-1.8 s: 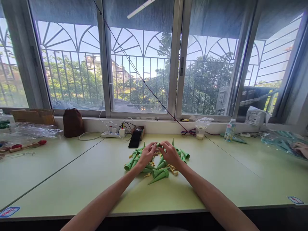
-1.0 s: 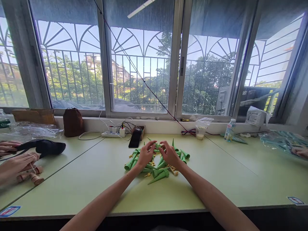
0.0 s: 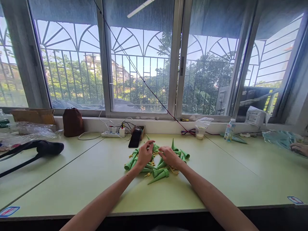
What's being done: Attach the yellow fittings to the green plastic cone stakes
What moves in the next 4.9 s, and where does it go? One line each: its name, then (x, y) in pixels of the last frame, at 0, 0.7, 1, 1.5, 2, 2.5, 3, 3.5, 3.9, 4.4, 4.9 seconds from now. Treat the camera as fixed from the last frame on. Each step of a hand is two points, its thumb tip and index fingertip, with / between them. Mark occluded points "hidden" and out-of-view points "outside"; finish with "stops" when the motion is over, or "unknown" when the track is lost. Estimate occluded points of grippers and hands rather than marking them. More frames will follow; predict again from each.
right hand: (159, 152)/(158, 153) (156, 159)/(155, 157) (154, 161)/(153, 160) (155, 160)/(156, 161) (158, 157)/(159, 159) (158, 157)/(157, 157) (157, 159)/(159, 162) (158, 158)/(159, 161) (158, 158)/(158, 161) (158, 158)/(158, 158) (159, 158)/(157, 158)

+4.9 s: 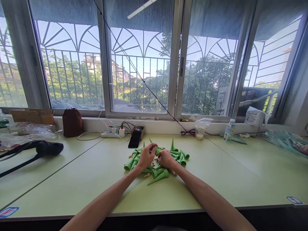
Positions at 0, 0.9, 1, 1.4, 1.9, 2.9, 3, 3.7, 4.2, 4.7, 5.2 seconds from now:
small yellow fitting: (158, 158) (159, 155) (160, 152) (159, 149) (158, 148) (158, 148) (158, 148) (158, 148) stops
right hand: (159, 158)/(157, 158) (159, 156)/(158, 155) (160, 154)/(159, 153) (161, 151)/(159, 151) (161, 149)/(158, 150) (160, 148)/(158, 149) (160, 148)/(158, 149) (160, 148)/(157, 149) (160, 148)/(158, 150) (158, 150)/(157, 150) (157, 151)/(156, 151)

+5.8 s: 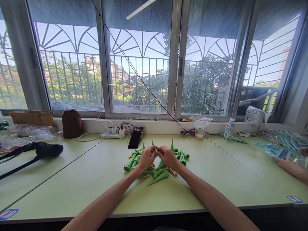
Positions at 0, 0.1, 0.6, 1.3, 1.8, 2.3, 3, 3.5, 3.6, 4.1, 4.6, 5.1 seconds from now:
right hand: (157, 152)/(156, 153) (157, 152)/(156, 153) (157, 152)/(157, 154) (157, 153)/(157, 156) (157, 153)/(157, 156) (157, 154)/(157, 157) stops

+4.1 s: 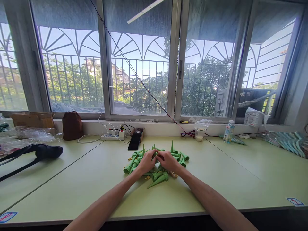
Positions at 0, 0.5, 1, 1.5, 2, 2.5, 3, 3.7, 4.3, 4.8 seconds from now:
right hand: (157, 157)/(159, 161) (157, 157)/(159, 161) (158, 156)/(158, 160) (158, 155)/(158, 160) (158, 155)/(158, 160) (158, 155)/(158, 159) (159, 152)/(157, 156) (160, 153)/(157, 152) stops

